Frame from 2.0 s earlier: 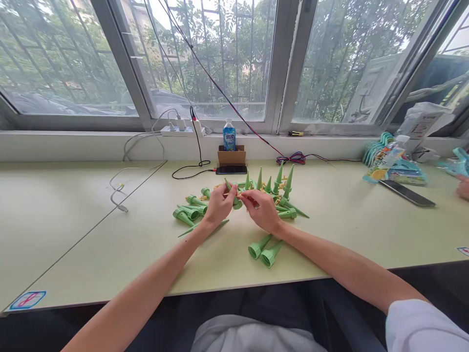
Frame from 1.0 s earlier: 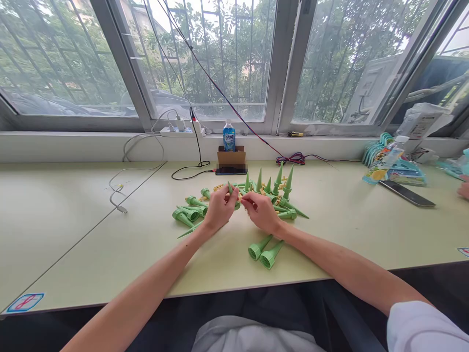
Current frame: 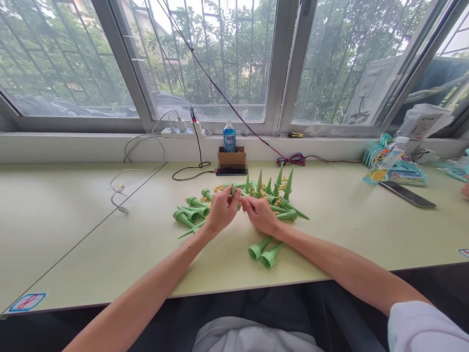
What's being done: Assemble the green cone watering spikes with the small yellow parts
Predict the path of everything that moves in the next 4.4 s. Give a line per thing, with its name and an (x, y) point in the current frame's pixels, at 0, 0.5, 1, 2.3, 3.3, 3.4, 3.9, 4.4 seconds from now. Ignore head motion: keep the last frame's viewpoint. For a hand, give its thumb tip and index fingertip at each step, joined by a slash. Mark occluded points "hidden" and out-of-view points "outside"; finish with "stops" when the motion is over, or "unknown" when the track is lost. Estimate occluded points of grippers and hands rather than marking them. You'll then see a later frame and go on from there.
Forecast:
green cone watering spike: (234, 195) (234, 197) (238, 203) (240, 200) (241, 202) (241, 203) (242, 201) (239, 198)
left hand: (240, 192)/(238, 199) (237, 186)/(237, 199) (240, 189)/(240, 203) (239, 187)/(242, 200) (245, 194)/(242, 190) (246, 196)/(242, 190) (246, 193)/(242, 188) (237, 184)/(234, 202)
right hand: (242, 200)/(247, 212) (241, 201)/(248, 212) (244, 197)/(250, 215) (248, 194)/(250, 207) (251, 190)/(253, 210) (251, 189)/(255, 211) (252, 189)/(253, 207) (249, 192)/(249, 207)

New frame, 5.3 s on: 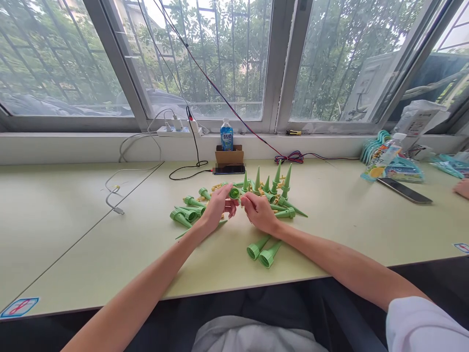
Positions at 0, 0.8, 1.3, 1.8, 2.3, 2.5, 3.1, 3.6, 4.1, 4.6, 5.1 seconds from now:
left hand: (234, 184)/(237, 195) (235, 188)/(239, 192) (235, 188)/(239, 192) (235, 188)/(239, 192) (238, 189)/(242, 194) (237, 189)/(242, 193) (236, 188)/(240, 190) (241, 190)/(243, 193) (241, 192)/(242, 189) (244, 193)/(239, 188) (244, 196)/(240, 191)
right hand: (242, 197)/(246, 208) (244, 197)/(246, 208) (244, 197)/(246, 209) (243, 198)/(246, 210) (238, 206)/(240, 218) (239, 204)/(242, 216) (245, 197)/(248, 209) (249, 191)/(253, 206) (248, 190)/(254, 208) (246, 192)/(250, 208) (245, 195)/(248, 210)

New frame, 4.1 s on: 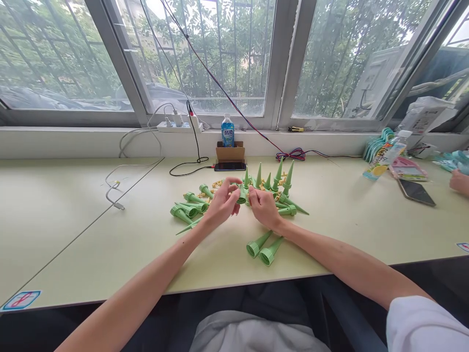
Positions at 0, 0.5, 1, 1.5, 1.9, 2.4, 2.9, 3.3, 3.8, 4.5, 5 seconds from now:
left hand: (241, 188)/(243, 186) (245, 190)/(240, 185) (245, 192)/(241, 188) (246, 190)/(243, 192) (246, 190)/(242, 194) (247, 191)/(243, 197) (246, 192)/(244, 196) (246, 192)/(244, 197) (244, 194)/(244, 197) (240, 199)/(241, 203) (240, 198)/(243, 200)
right hand: (249, 187)/(254, 205) (247, 189)/(250, 204) (245, 192)/(248, 206) (240, 196)/(242, 211) (241, 196)/(243, 211) (240, 197)/(242, 213) (240, 196)/(243, 212) (240, 197)/(243, 212) (239, 198)/(243, 212) (238, 200)/(243, 216) (238, 200)/(245, 217)

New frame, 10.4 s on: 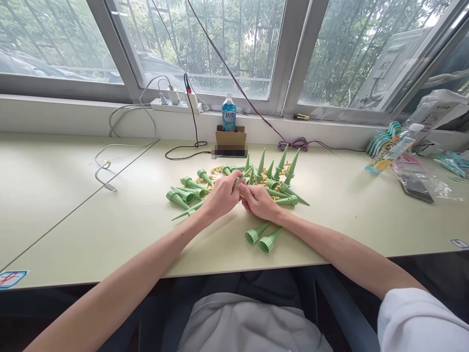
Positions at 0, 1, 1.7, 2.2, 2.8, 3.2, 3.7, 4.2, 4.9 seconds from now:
green cone watering spike: (239, 181) (236, 173) (234, 176) (234, 180) (236, 176) (235, 174) (234, 172) (234, 174) (241, 181)
left hand: (241, 184)/(246, 182) (243, 174)/(239, 175) (243, 172)/(236, 177) stops
right hand: (240, 186)/(244, 204) (242, 181)/(248, 197) (237, 187)/(239, 187) (237, 188)/(240, 188) (238, 187)/(243, 199) (238, 185)/(243, 198) (238, 183)/(241, 198) (239, 182)/(243, 196) (244, 179)/(249, 191)

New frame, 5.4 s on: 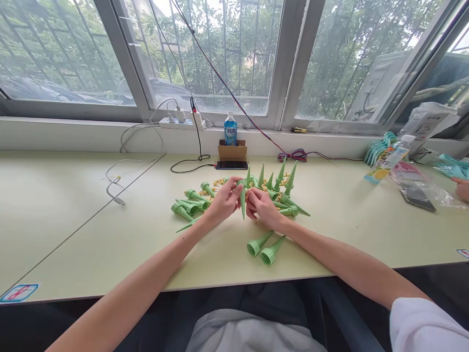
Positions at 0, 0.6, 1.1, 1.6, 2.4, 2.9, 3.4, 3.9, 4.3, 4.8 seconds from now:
green cone watering spike: (243, 197) (239, 194) (240, 194) (241, 188) (244, 185) (244, 185) (243, 183) (240, 186) stops
left hand: (245, 186)/(245, 185) (237, 178)/(232, 203) (238, 180)/(238, 202) (241, 180)/(244, 195) (243, 187)/(246, 180) (243, 185)/(245, 180) (244, 183)/(241, 194) (242, 182)/(240, 194) stops

